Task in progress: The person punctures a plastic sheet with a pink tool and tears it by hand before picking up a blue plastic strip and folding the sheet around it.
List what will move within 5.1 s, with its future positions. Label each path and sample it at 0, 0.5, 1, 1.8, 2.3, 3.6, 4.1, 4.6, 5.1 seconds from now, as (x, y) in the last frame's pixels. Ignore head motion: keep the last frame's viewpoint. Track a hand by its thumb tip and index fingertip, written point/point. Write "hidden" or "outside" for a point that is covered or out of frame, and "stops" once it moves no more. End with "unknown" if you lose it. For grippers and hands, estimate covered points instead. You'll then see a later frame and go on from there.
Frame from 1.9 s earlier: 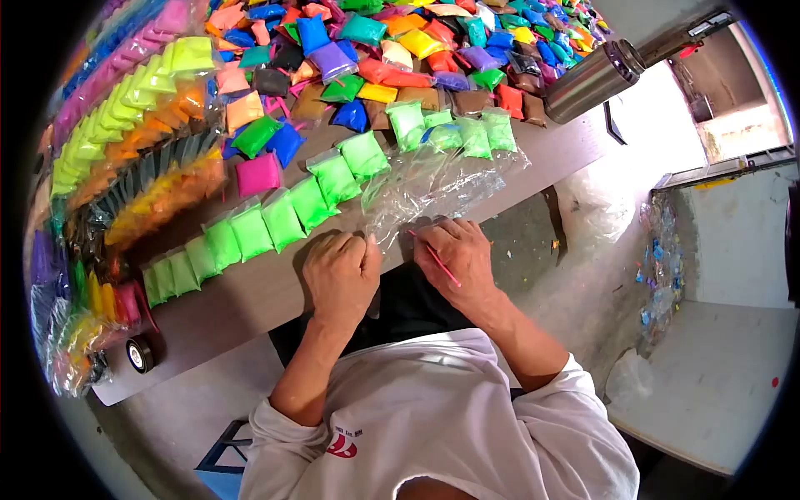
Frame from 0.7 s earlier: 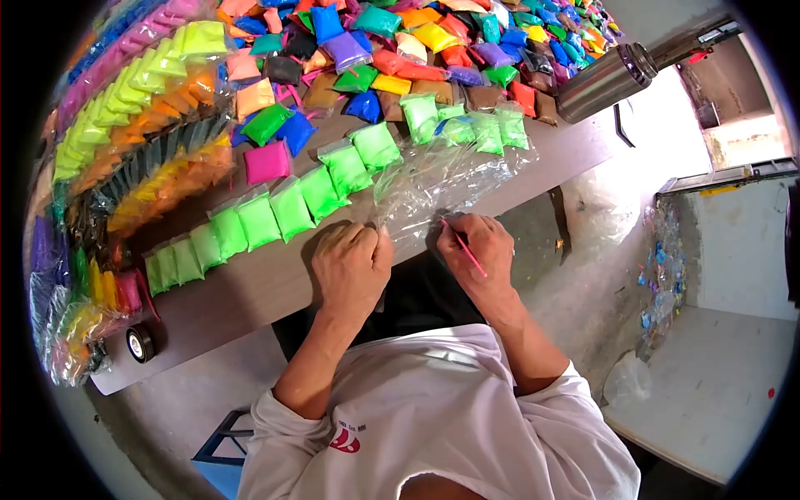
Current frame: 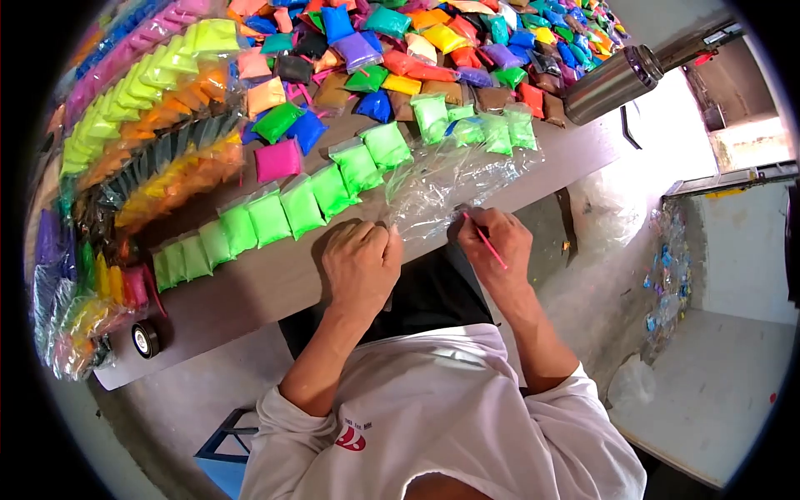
pink stick tool: (485, 240) (479, 251) (485, 255) (527, 197) (538, 204) (471, 214) (504, 182) (543, 177) (553, 193)
right hand: (460, 222)/(472, 226) (456, 226)/(466, 227) (463, 221)/(471, 227) (510, 187)/(519, 187) (521, 182)/(527, 182) (458, 199)/(464, 195) (482, 166)/(488, 169) (528, 162)/(533, 168) (536, 178)/(542, 179)

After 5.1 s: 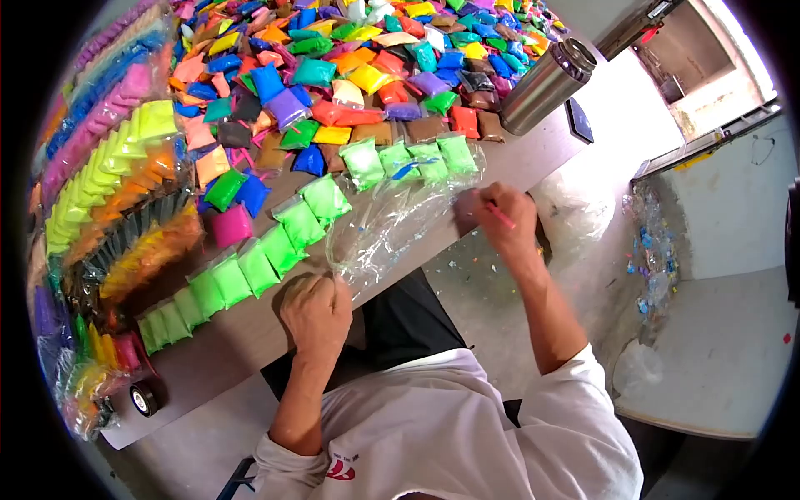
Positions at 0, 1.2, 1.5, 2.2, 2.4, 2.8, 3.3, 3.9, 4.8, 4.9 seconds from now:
pink stick tool: (496, 212) (474, 232) (440, 264) (426, 275) (449, 238) (449, 240) (442, 249) (474, 232) (422, 288) (398, 296)
right hand: (477, 201)/(483, 201) (453, 223)/(459, 225) (416, 248)/(424, 249) (402, 260)/(410, 259) (429, 230)/(437, 230) (433, 233)/(439, 233) (425, 240)/(429, 236) (456, 224)/(463, 224) (394, 269)/(402, 270) (376, 282)/(381, 280)

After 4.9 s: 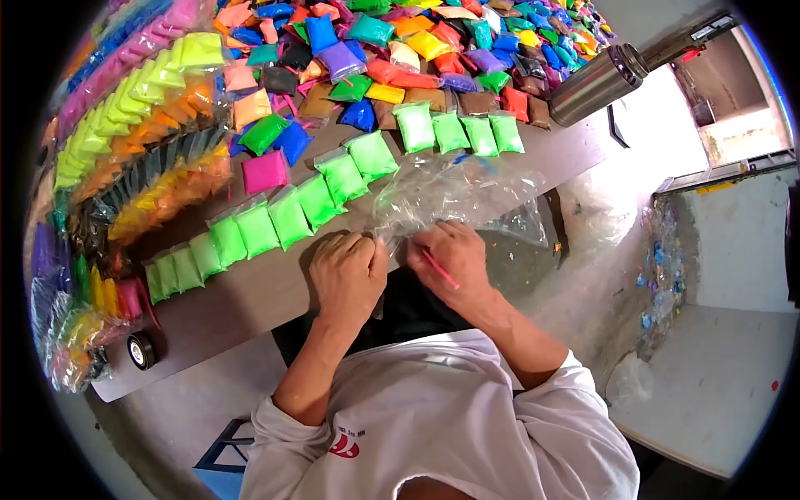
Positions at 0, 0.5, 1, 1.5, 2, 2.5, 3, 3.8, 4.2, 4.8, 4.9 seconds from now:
pink stick tool: (436, 265) (446, 255) (475, 233) (515, 197) (548, 180) (524, 203) (507, 200) (533, 175) (514, 177) (496, 202) (515, 194)
clear plastic sheet: (452, 196) (436, 184) (430, 191) stops
right hand: (415, 248)/(421, 246) (425, 236)/(436, 236) (456, 218)/(463, 212) (497, 182)/(504, 183) (533, 165)/(540, 171) (505, 184)/(511, 186) (488, 181)/(496, 184) (515, 162)/(522, 166) (495, 167)/(499, 169) (484, 184)/(488, 183) (494, 182)/(496, 179)

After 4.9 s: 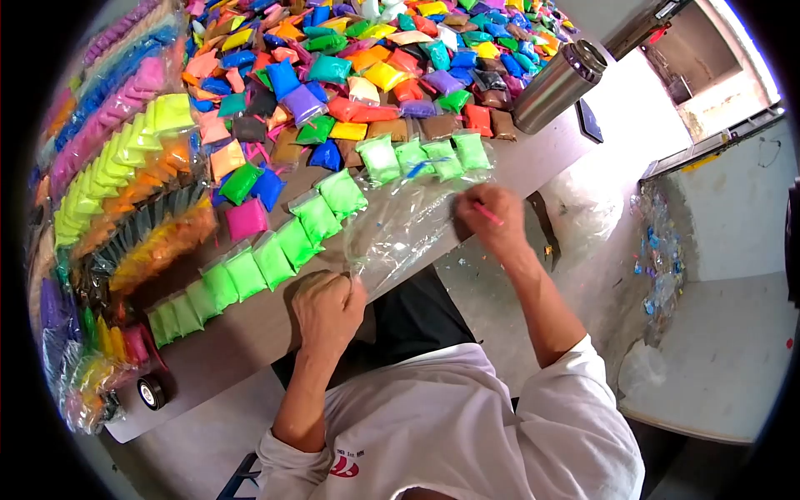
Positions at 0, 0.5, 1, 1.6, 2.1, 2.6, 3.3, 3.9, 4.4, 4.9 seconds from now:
pink stick tool: (485, 211) (501, 218) (474, 230) (488, 218) (461, 236) (492, 207) (469, 244) (466, 248) (431, 289) (420, 293)
right hand: (462, 202)/(465, 199) (486, 202)/(493, 204) (454, 214)/(463, 214) (468, 203)/(477, 205) (445, 224)/(450, 225) (472, 203)/(479, 204) (450, 231)/(457, 231) (446, 232)/(456, 231) (405, 271)/(413, 268) (398, 277)/(406, 279)

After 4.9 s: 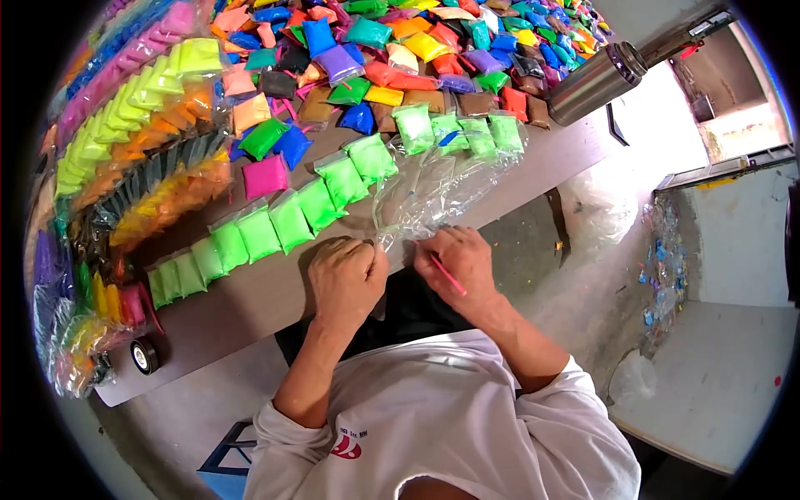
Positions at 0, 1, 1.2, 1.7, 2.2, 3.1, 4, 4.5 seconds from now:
pink stick tool: (444, 270) (479, 241) (472, 241) (499, 225) (472, 252) (471, 228) (468, 236) (427, 257)
right hand: (422, 251)/(431, 253) (454, 227)/(464, 223) (448, 224)/(455, 218) (472, 215)/(481, 217) (447, 227)/(454, 227) (450, 212)/(459, 214) (446, 221)/(456, 218) (408, 244)/(420, 236)

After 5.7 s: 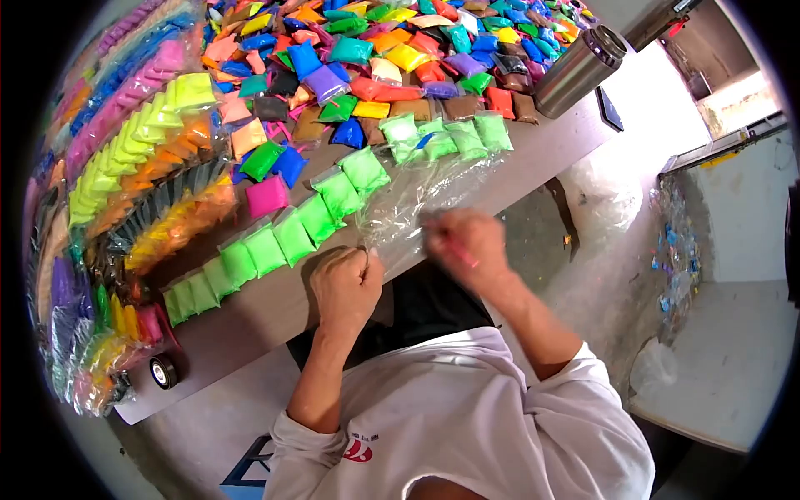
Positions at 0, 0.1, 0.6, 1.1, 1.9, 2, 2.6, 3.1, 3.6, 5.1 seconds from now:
pink stick tool: (458, 249) (483, 223) (488, 221) (460, 249) (510, 200) (465, 228) (470, 234) (507, 194) (505, 217) (487, 221)
right hand: (434, 236)/(442, 232) (466, 216)/(472, 211) (466, 208)/(474, 208) (438, 231)/(446, 225) (486, 186)/(492, 181) (457, 208)/(460, 200) (450, 220)/(452, 213) (487, 185)/(492, 184) (484, 208)/(487, 204) (465, 211)/(469, 209)

